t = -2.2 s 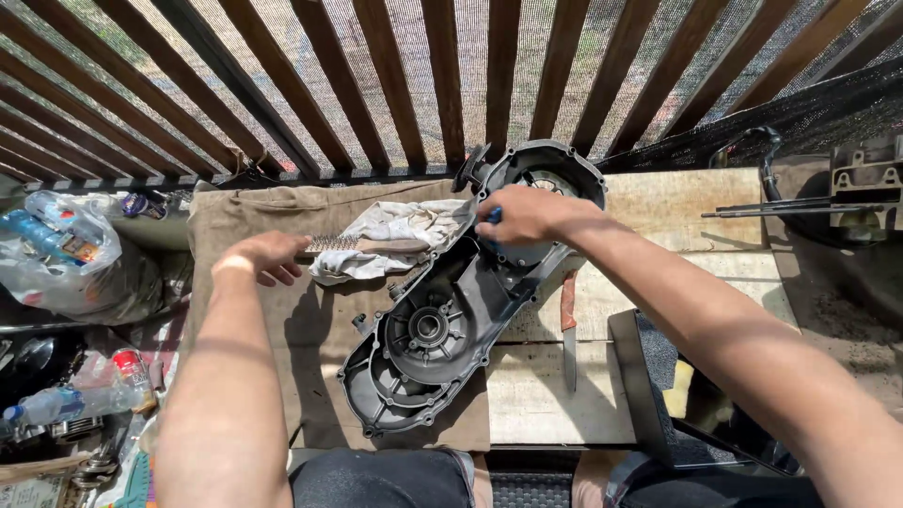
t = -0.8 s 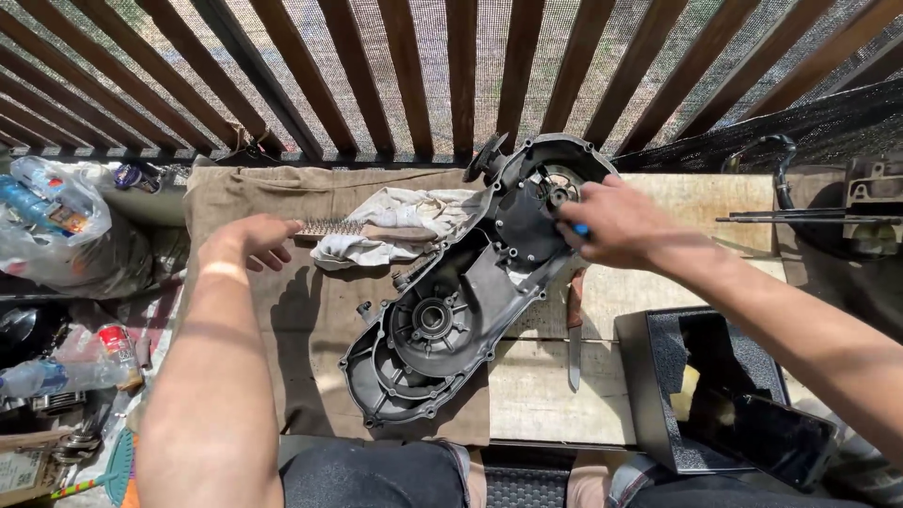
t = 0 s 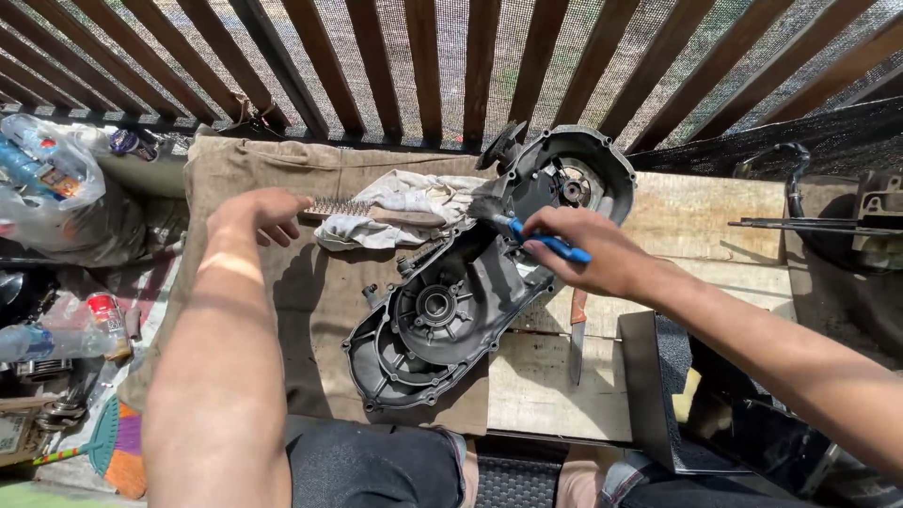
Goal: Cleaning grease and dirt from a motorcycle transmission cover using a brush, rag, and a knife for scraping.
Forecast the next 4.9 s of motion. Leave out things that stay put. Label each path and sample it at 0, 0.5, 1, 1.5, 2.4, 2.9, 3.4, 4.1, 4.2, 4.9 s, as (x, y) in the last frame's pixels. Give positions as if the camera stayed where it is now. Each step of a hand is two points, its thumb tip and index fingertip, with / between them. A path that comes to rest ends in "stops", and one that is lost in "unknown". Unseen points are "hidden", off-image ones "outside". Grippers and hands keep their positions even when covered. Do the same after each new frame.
blue-handled paintbrush: (525, 231) (533, 249) (478, 243) (464, 266) (477, 279) (478, 299) (442, 290) (455, 337) (428, 313) (450, 330)
left hand: (311, 198)/(300, 227) (309, 202)/(298, 226) (311, 201)/(306, 216) (311, 201)/(302, 225) (311, 203)/(303, 217) (309, 205)/(300, 213) (307, 210)/(303, 220) (308, 211)/(298, 227) (305, 213)/(304, 222) (294, 214)/(285, 222)
right hand: (526, 248)/(525, 237) (531, 248)/(542, 257) (462, 238)/(498, 243) (459, 251)/(482, 264) (457, 268)/(453, 270) (455, 295)/(480, 310) (417, 286)/(427, 299) (450, 342)/(476, 349) (415, 322)/(438, 334) (440, 345)/(453, 347)

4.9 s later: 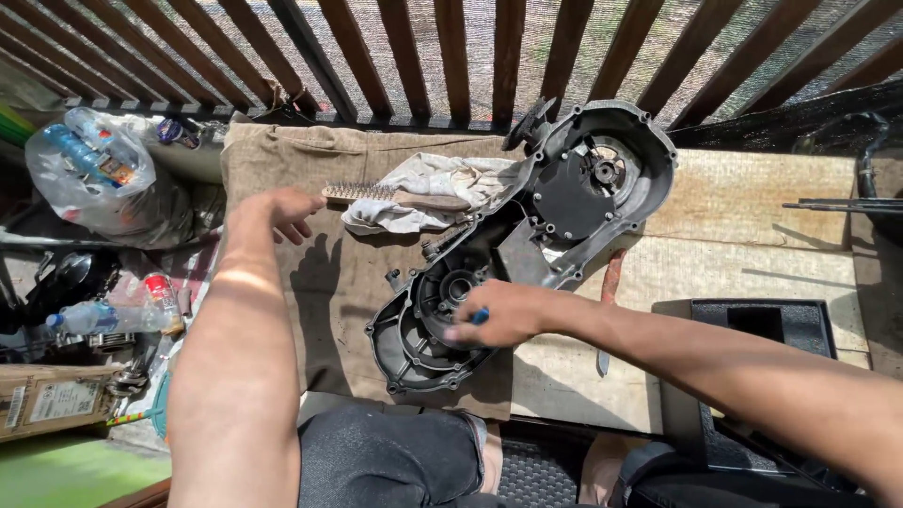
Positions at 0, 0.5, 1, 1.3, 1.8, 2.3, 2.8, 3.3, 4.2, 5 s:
blue-handled paintbrush: (476, 319) (458, 274) (476, 269) (463, 313) (451, 292) (437, 304) (448, 324) (480, 281) (568, 275) (585, 256)
right hand: (465, 334)/(478, 337) (448, 275)/(460, 302) (445, 262)/(452, 268) (437, 332)/(452, 338) (437, 318)/(437, 313) (434, 325)/(435, 307) (455, 348)/(453, 334) (480, 304)/(458, 284) (574, 277)/(558, 266) (567, 264)/(555, 259)

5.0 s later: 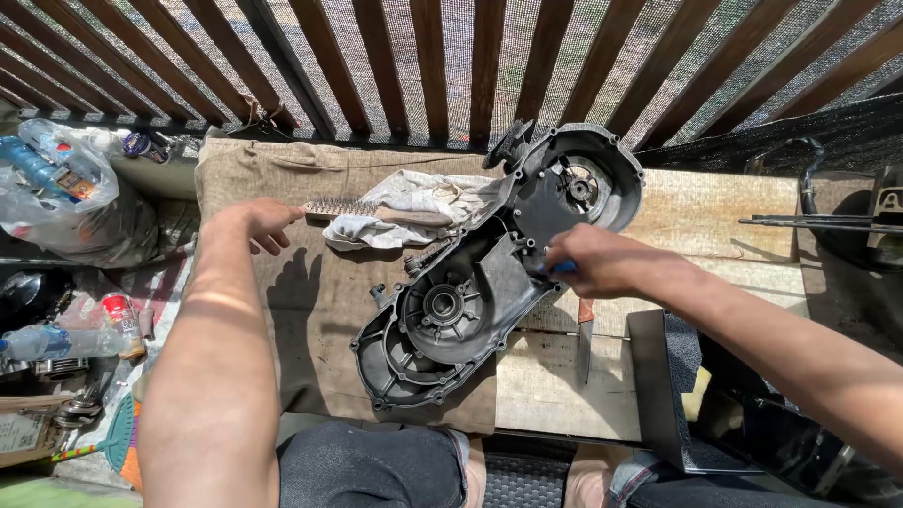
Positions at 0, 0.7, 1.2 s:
blue-handled paintbrush: (562, 265) (604, 205) (643, 175)
right hand: (545, 272)/(533, 268) (605, 221)/(598, 228) (652, 177)/(650, 167)

